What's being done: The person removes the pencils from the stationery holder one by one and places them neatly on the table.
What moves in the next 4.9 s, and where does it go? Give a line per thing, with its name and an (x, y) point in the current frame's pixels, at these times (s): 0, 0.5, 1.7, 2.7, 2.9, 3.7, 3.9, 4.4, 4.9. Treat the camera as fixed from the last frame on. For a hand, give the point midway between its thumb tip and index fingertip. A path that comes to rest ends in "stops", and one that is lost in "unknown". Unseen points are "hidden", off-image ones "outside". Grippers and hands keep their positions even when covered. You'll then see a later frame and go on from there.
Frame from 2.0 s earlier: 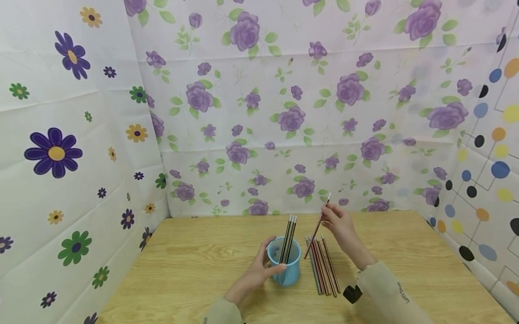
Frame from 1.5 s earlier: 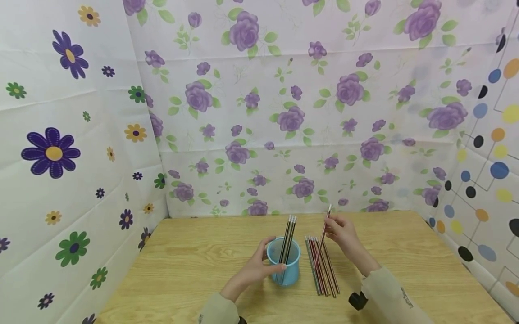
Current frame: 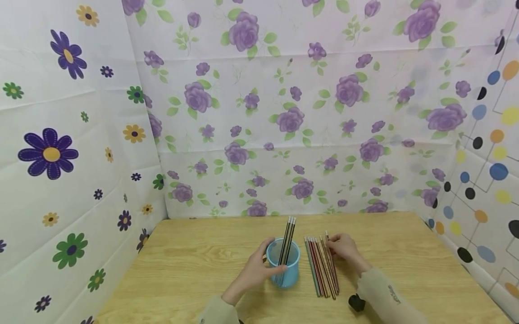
black striped pencil: (289, 246) (289, 246) (289, 246) (289, 246) (289, 246) (295, 242) (297, 238) (300, 234) (308, 227)
right hand: (323, 241) (320, 245) (306, 235) (285, 236) (286, 235) (294, 225) (296, 223) (301, 217) (310, 213)

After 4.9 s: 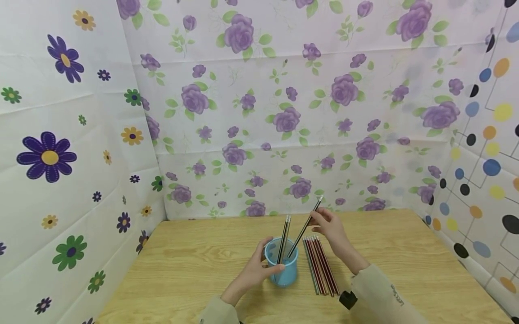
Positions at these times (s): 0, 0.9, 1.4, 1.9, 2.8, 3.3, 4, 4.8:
black striped pencil: (306, 226) (318, 230) (324, 236) (328, 246) (332, 258) (331, 262) stops
right hand: (308, 212) (317, 213) (319, 220) (321, 229) (322, 241) (321, 245) (320, 247) (323, 239)

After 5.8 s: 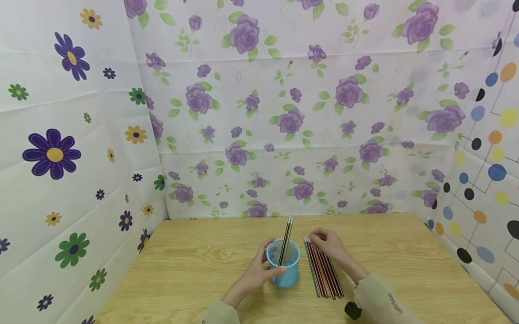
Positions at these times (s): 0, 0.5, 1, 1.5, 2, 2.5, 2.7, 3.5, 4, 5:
natural wood pencil: (286, 247) (286, 247) (286, 247) (286, 246) (285, 245) (285, 246) (287, 245) (297, 239) (303, 232) (317, 237)
right hand: (305, 233) (293, 232) (284, 234) (282, 232) (281, 230) (280, 230) (283, 227) (297, 219) (304, 216) (310, 218)

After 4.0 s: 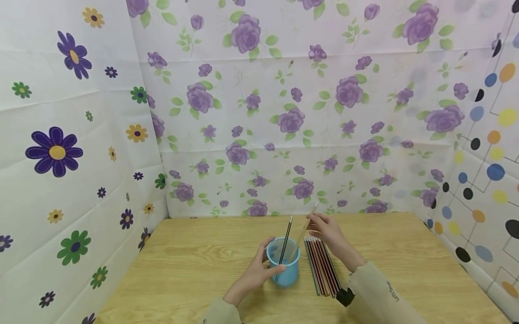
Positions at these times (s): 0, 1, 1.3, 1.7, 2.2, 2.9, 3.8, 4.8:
natural wood pencil: (303, 231) (317, 236) (321, 241) (324, 247) (329, 257) (336, 262) (334, 264) (336, 268)
right hand: (304, 215) (310, 217) (313, 220) (315, 226) (317, 236) (323, 242) (326, 246) (324, 239)

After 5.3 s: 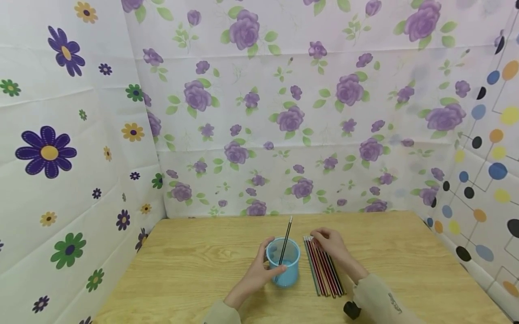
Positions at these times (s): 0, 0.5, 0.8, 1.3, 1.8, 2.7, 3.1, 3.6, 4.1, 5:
black striped pencil: (285, 246) (285, 246) (285, 246) (285, 246) (289, 245) (296, 238) (299, 236) (302, 235) (306, 233) (313, 231)
right hand: (308, 231) (299, 229) (291, 229) (284, 229) (287, 228) (296, 220) (300, 219) (304, 217) (307, 215) (318, 210)

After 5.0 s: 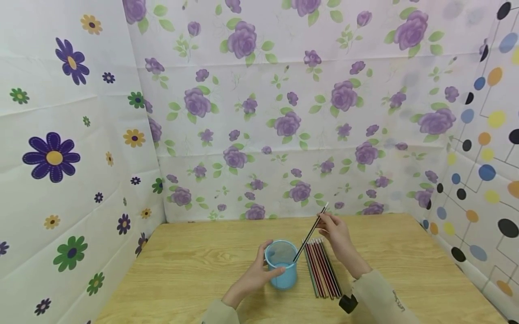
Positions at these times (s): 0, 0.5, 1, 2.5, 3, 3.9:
black striped pencil: (311, 232) (314, 235) (318, 240) (334, 258) (337, 263) (336, 267)
right hand: (315, 212) (317, 216) (320, 221) (327, 236) (326, 241) (327, 246)

